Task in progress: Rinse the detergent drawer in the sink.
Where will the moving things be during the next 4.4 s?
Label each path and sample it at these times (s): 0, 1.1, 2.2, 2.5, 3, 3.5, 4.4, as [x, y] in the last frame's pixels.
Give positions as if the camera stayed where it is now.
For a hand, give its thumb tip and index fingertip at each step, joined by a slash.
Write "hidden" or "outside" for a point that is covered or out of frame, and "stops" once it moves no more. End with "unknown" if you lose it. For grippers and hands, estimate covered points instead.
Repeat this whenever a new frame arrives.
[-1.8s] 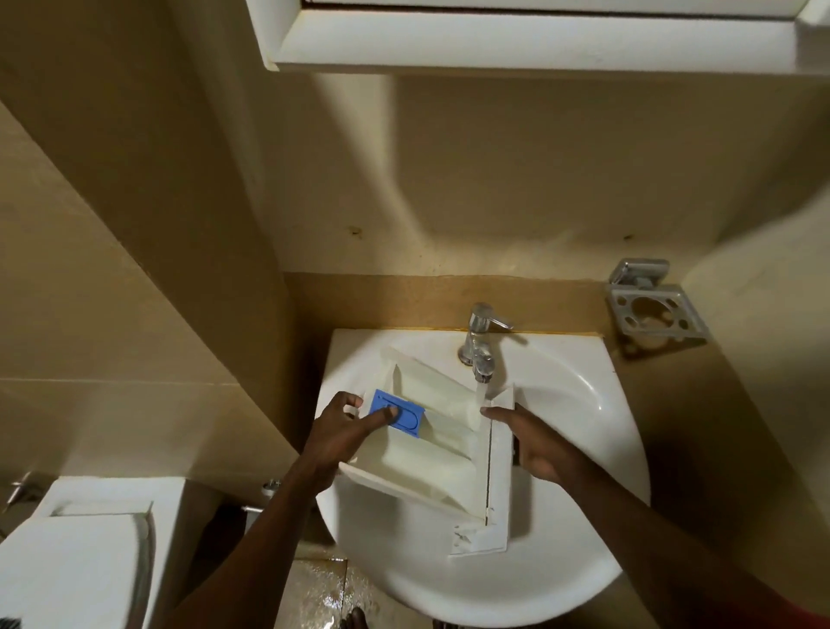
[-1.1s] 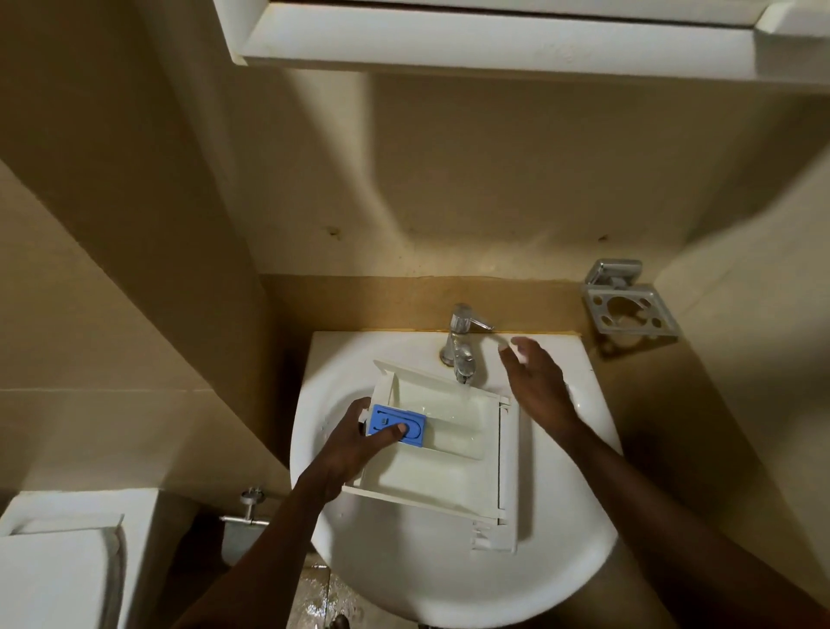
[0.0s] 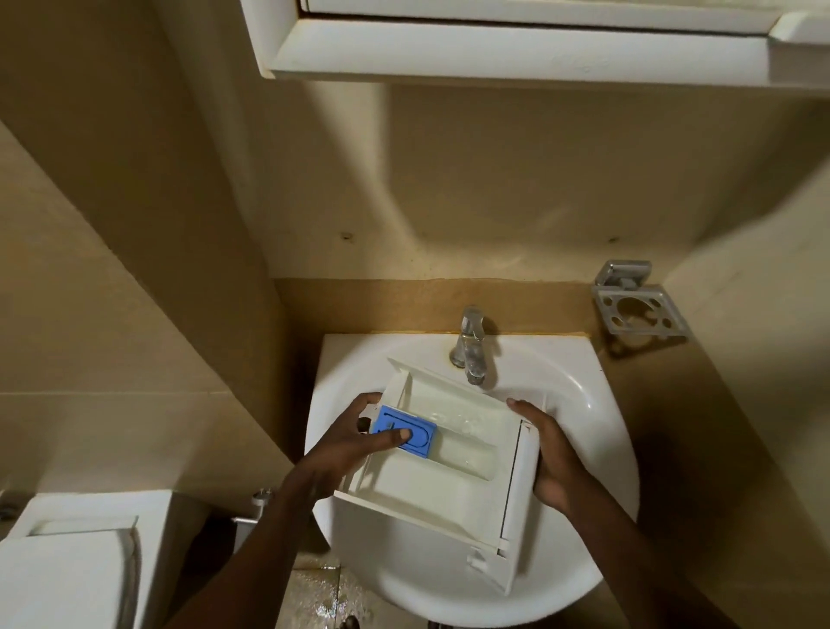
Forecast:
white detergent drawer with blue insert: [438, 460] [476, 424] [501, 415] [502, 410] [497, 402] [489, 410] [453, 399]
left hand: [411, 435]/[392, 401] [428, 439]/[417, 380] [439, 425]/[421, 382] [438, 423]/[425, 375] [417, 414]/[416, 363] [427, 431]/[413, 378] [346, 436]/[325, 419]
right hand: [505, 406]/[487, 407] [539, 424]/[560, 388] [575, 442]/[613, 392] [579, 444]/[618, 392] [585, 444]/[627, 395] [568, 440]/[605, 382] [518, 468]/[517, 435]

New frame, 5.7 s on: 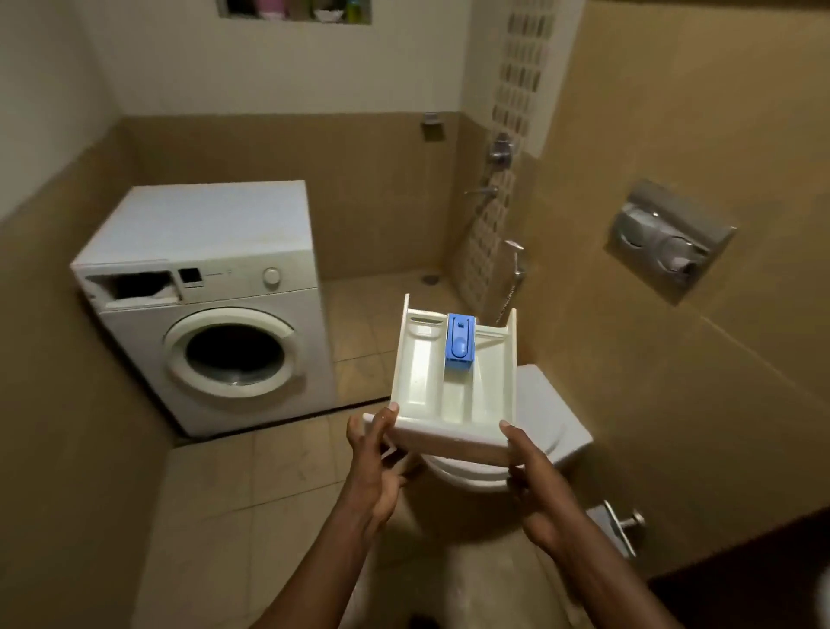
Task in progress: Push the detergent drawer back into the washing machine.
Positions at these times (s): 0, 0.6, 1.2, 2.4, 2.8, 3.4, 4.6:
white detergent drawer with blue insert: [454, 383] [290, 329] [183, 310] [107, 307] [103, 312] [108, 314] [113, 317]
left hand: [401, 415]/[376, 405] [240, 346]/[225, 369] [134, 329]/[135, 353] [52, 324]/[50, 339] [46, 329]/[53, 345] [56, 334]/[59, 353] [56, 334]/[66, 354]
right hand: [501, 427]/[496, 433] [332, 347]/[332, 340] [230, 320]/[223, 320] [138, 300]/[149, 308] [134, 306]/[141, 310] [139, 308]/[142, 309] [144, 310]/[151, 307]

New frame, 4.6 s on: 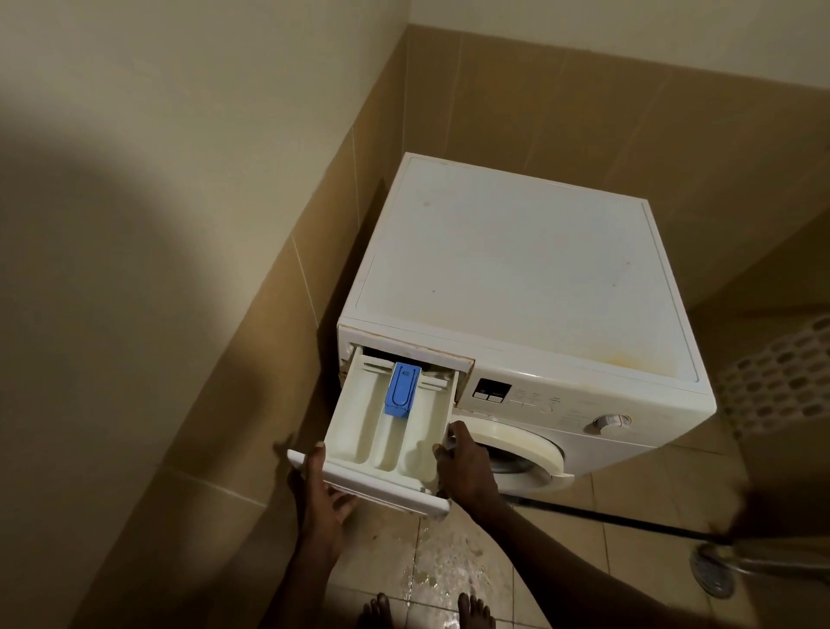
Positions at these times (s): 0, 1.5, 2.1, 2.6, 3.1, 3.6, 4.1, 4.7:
white detergent drawer with blue insert: [389, 431] [393, 412] [397, 392] [394, 374] [396, 363] [406, 366] [405, 371] [396, 389]
left hand: [320, 448]/[316, 454] [335, 415]/[317, 429] [363, 370]/[340, 390] [403, 366]/[374, 377] [414, 347]/[381, 362] [413, 337]/[397, 359] [412, 351]/[394, 358] [398, 407]/[387, 401]
right hand: [438, 446]/[444, 434] [442, 416]/[447, 412] [421, 418]/[459, 321] [429, 382]/[453, 324] [434, 356]/[455, 320] [530, 312]/[527, 326] [529, 315]/[528, 324] [523, 322]/[518, 331]

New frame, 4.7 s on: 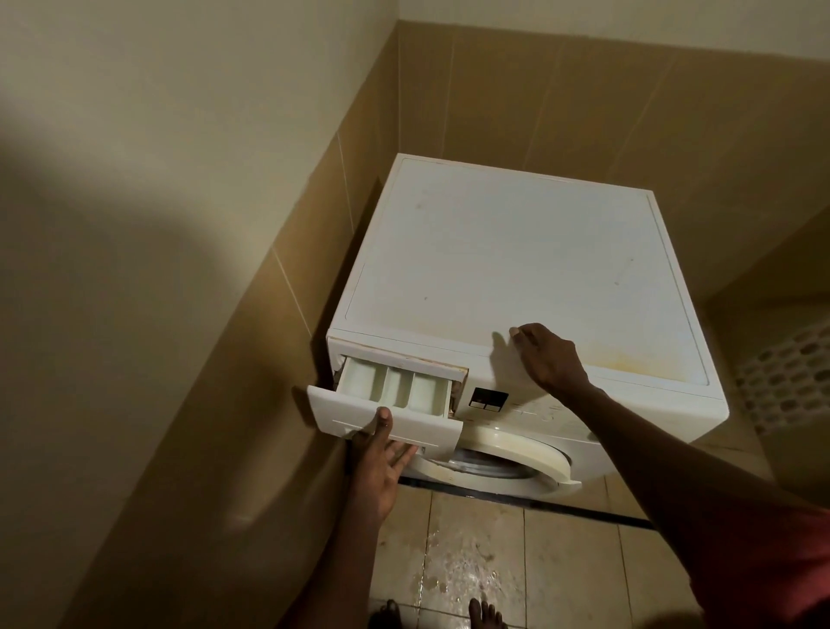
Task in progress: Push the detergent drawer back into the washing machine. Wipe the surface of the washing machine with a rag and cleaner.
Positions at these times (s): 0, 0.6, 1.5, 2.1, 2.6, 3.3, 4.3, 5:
white detergent drawer with blue insert: [389, 402] [389, 402] [383, 423] [386, 411] [391, 384] [392, 375] hidden [406, 383]
left hand: [390, 421]/[381, 414] [395, 411]/[385, 407] [377, 465]/[374, 453] [386, 431]/[382, 425] [400, 372]/[394, 376] [397, 363]/[402, 384] [827, 611]/[813, 592] outside
right hand: [518, 329]/[514, 338] [518, 331]/[516, 338] [515, 335]/[514, 336] [515, 338]/[514, 337] [518, 338]/[515, 336] [518, 384]/[520, 369] outside outside

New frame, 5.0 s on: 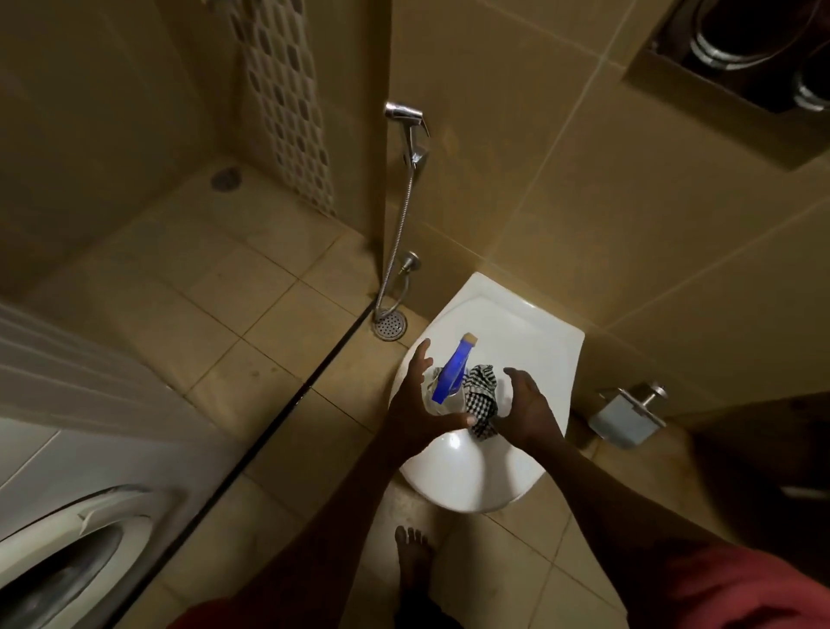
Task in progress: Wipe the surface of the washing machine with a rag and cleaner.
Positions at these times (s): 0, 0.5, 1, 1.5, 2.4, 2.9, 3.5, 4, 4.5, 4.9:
clear spray bottle with blue nozzle: [446, 386] [443, 405] [393, 445] [245, 510] outside outside outside outside outside outside
black and white checkered rag: [481, 398] [471, 392] [448, 418] [306, 377] outside outside outside outside outside outside
left hand: [483, 421]/[432, 346] [481, 390]/[441, 353] [407, 414]/[387, 383] [234, 463]/[197, 465] outside outside outside outside outside outside
right hand: [484, 425]/[507, 373] [456, 417]/[476, 366] [464, 407]/[458, 401] [252, 391]/[265, 389] outside outside outside outside outside outside

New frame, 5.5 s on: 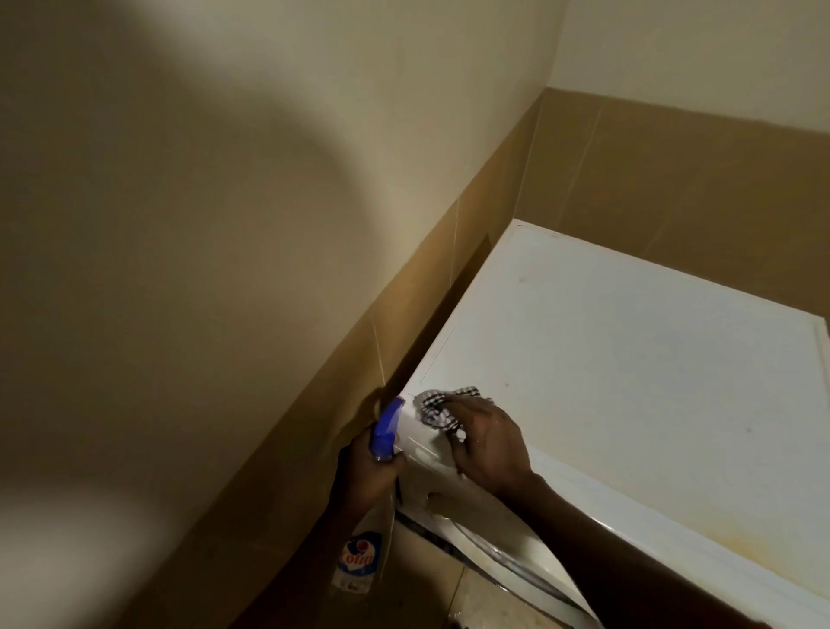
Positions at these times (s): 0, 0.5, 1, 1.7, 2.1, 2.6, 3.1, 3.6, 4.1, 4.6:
clear spray bottle with blue nozzle: [368, 511] [409, 530] [439, 547] [395, 528] [377, 525] [368, 526] [367, 522] [399, 544] [491, 587] [545, 614]
black and white checkered rag: [444, 407] [560, 405] [582, 448] [494, 449] [462, 431] [425, 403] [428, 408] [577, 431] [761, 580] [739, 573]
left hand: [407, 455]/[388, 416] [460, 488]/[443, 443] [500, 512]/[485, 481] [436, 480]/[419, 452] [420, 474]/[403, 452] [412, 472]/[392, 451] [406, 469]/[393, 439] [449, 495]/[435, 467] [566, 555]/[551, 532] [623, 594]/[612, 561]
right hand: [449, 430]/[437, 402] [560, 399]/[562, 384] [583, 450]/[583, 426] [484, 488]/[483, 454] [456, 469]/[450, 437] [417, 429]/[413, 404] [419, 436]/[416, 411] [593, 420]/[589, 405] [790, 568]/[776, 554] [756, 579]/[749, 547]

